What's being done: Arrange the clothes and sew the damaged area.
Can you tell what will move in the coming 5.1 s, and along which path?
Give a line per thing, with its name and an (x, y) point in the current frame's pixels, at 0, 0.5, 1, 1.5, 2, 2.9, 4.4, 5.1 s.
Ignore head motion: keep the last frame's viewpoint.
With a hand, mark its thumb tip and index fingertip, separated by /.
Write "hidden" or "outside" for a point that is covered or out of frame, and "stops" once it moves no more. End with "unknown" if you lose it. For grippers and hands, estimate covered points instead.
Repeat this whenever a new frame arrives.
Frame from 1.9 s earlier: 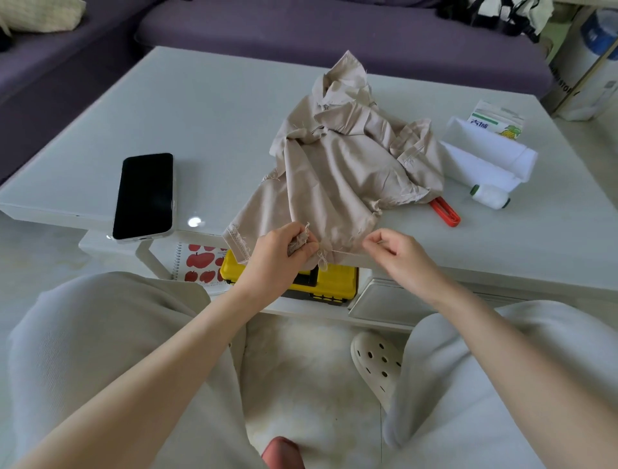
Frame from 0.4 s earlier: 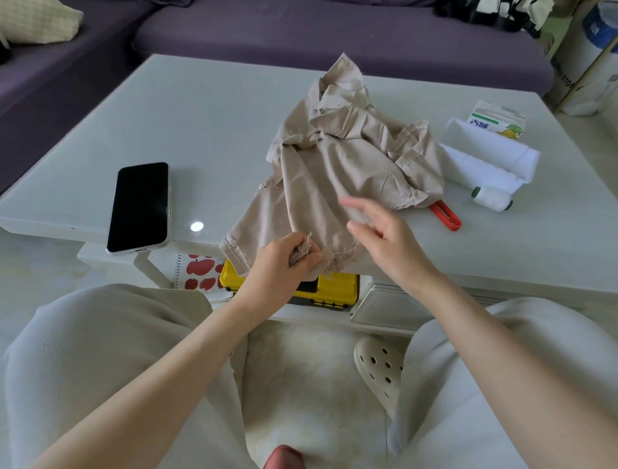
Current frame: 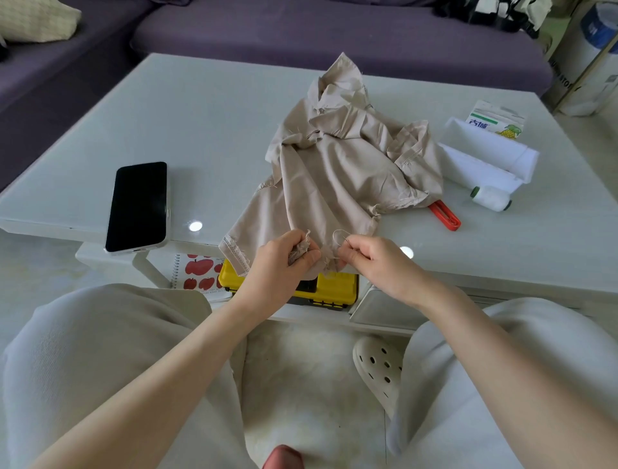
sewing needle with white thread: (340, 246) (352, 215) (319, 204) (318, 225) (317, 238) (318, 243) (313, 235) (304, 238)
left hand: (315, 249)/(311, 258) (315, 249)/(313, 256) (303, 235)/(311, 240) (291, 225)/(292, 234) (292, 225)/(295, 236) (292, 224)/(297, 235) (305, 229)/(309, 246) (301, 237)/(311, 257)
right hand: (334, 246)/(342, 264) (349, 216)/(349, 224) (326, 205)/(318, 205) (318, 223)/(308, 222) (323, 235)/(318, 241) (322, 237)/(317, 245) (320, 240)/(315, 237) (314, 242)/(301, 232)

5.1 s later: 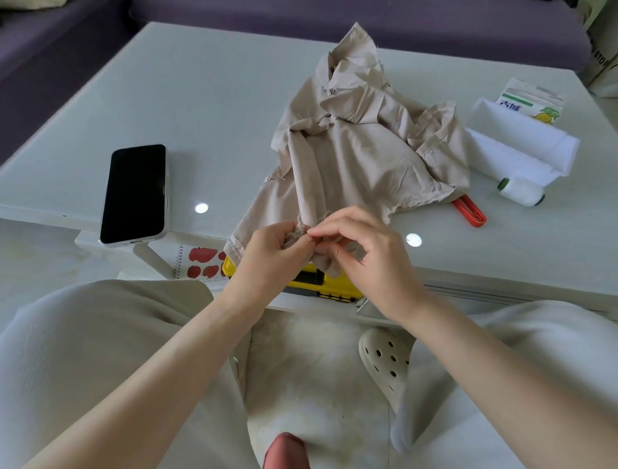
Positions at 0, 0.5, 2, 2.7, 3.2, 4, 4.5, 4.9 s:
beige shirt: (348, 155) (348, 154) (347, 157) (348, 158) (346, 158) (343, 164) (342, 165) (340, 167)
sewing needle with white thread: (313, 235) (324, 229) (365, 208) (313, 274) (318, 324) (319, 270) (366, 286) (455, 253)
left hand: (310, 234)/(321, 259) (318, 230)/(313, 255) (303, 213)/(303, 231) (301, 216)/(298, 234) (302, 216)/(305, 229) (315, 224)/(316, 244) (299, 218)/(303, 236) (295, 221)/(296, 233)
right hand: (324, 239)/(310, 229) (329, 223)/(322, 224) (373, 203)/(365, 213) (308, 281)/(313, 299) (315, 333)/(321, 347) (327, 263)/(314, 258) (366, 274)/(368, 270) (460, 259)/(458, 238)

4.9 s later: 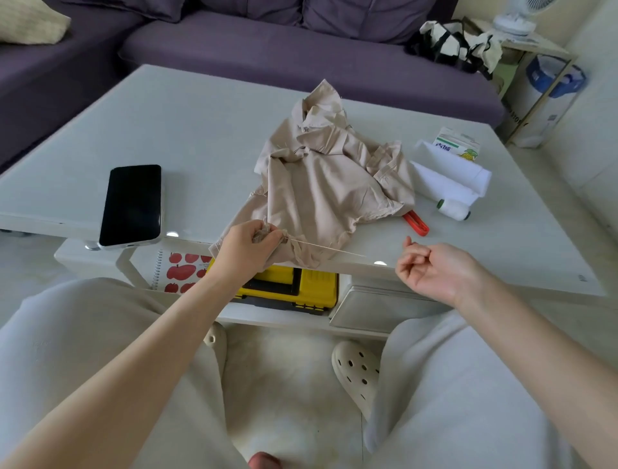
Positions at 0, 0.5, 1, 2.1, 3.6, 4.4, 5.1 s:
beige shirt: (315, 184) (316, 184) (314, 181) (318, 181) (322, 176) stops
sewing needle with white thread: (406, 251) (433, 233) (300, 217) (321, 228) (315, 205) (324, 200) (321, 203)
left hand: (278, 226)/(279, 237) (280, 227)/(277, 243) (309, 231)/(313, 232) (311, 241)/(304, 257) (293, 211)/(289, 215) (277, 234)/(285, 230) (303, 221)/(301, 230)
right hand: (410, 257)/(407, 238) (429, 230)/(416, 229) (315, 205)/(288, 211) (338, 212)/(318, 219) (314, 219)/(306, 240) (323, 208)/(310, 219) (323, 213)/(313, 228)

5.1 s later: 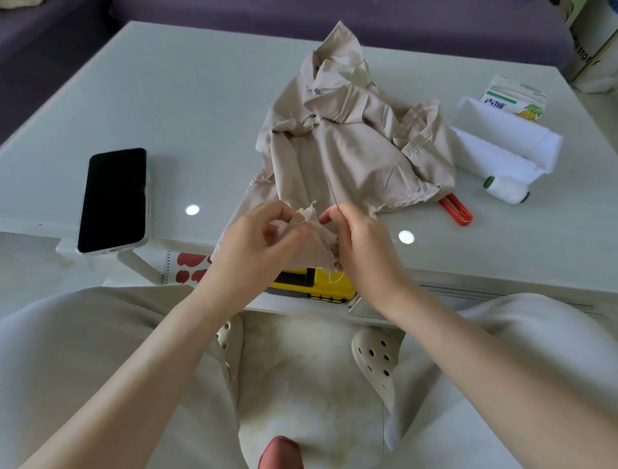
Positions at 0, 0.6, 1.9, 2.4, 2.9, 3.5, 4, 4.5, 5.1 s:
sewing needle with white thread: (332, 193) (330, 205) (308, 237) (307, 244) (314, 236) (332, 199) (313, 220) (324, 210) (318, 216)
left hand: (308, 221)/(304, 234) (309, 227)/(297, 242) (277, 199)/(266, 181) (275, 200)/(271, 190) (269, 200)/(261, 187) (289, 210)/(279, 199) (257, 206)/(257, 203) (263, 203)/(267, 217) (284, 213)/(284, 220)
right hand: (335, 207)/(322, 224) (332, 212)/(316, 227) (319, 235)/(317, 249) (320, 240)/(321, 254) (325, 233)/(325, 248) (320, 211)/(311, 225) (292, 219)/(295, 233) (314, 216)/(318, 237) (310, 223)/(313, 243)

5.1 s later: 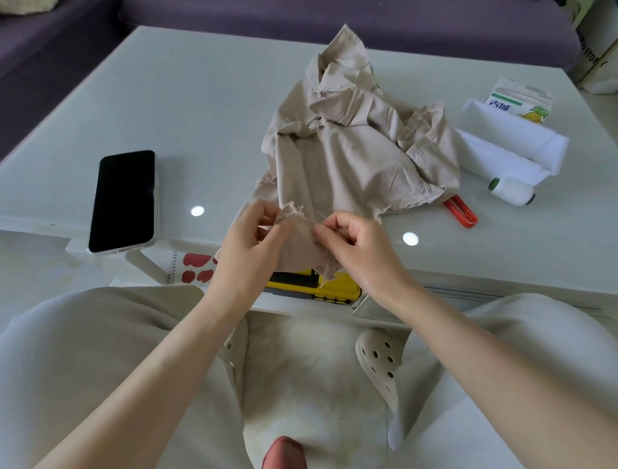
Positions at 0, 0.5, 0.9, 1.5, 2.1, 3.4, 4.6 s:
sewing needle with white thread: (323, 218) (324, 218) (326, 219) (328, 219) (329, 209) (335, 210) (309, 238)
left hand: (290, 214)/(290, 221) (278, 213)/(276, 217) (285, 211)/(280, 209) (294, 220)/(296, 224) (303, 217)/(300, 215) (297, 225)/(278, 252) (292, 234)/(296, 237)
right hand: (315, 225)/(318, 244) (311, 228)/(317, 247) (310, 232)/(313, 242) (310, 240)/(312, 219) (309, 217)/(313, 228) (336, 210)/(327, 230) (312, 239)/(309, 252)

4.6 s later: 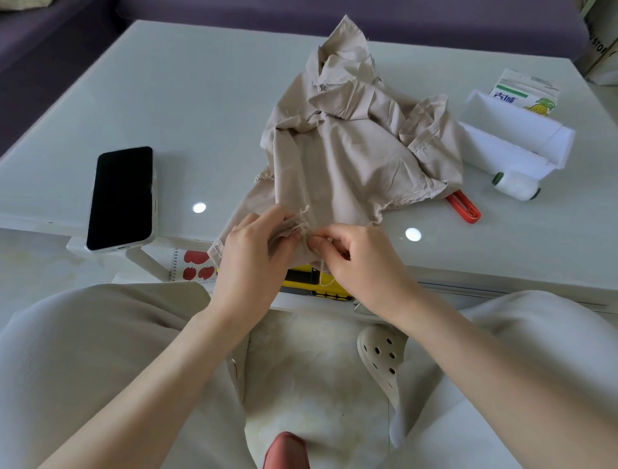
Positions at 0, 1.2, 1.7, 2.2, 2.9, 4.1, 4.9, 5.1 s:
beige shirt: (337, 154) (338, 153) (336, 154) (333, 159) (332, 165) (331, 173) (334, 163) (333, 158)
sewing needle with white thread: (309, 234) (297, 204) (299, 209) (331, 215) (428, 194) (423, 247) (342, 191) (323, 222)
left hand: (291, 231)/(295, 233) (300, 227)/(305, 232) (313, 236)/(318, 245) (312, 244)/(320, 246) (329, 262)/(324, 260) (333, 260)/(319, 267) (311, 245)/(305, 260) (302, 236)/(297, 253)
right hand: (311, 236)/(308, 249) (318, 215)/(318, 224) (315, 223)/(303, 228) (330, 215)/(324, 222) (425, 203)/(423, 215) (431, 251)/(419, 266) (352, 196)/(343, 209) (331, 220)/(320, 229)

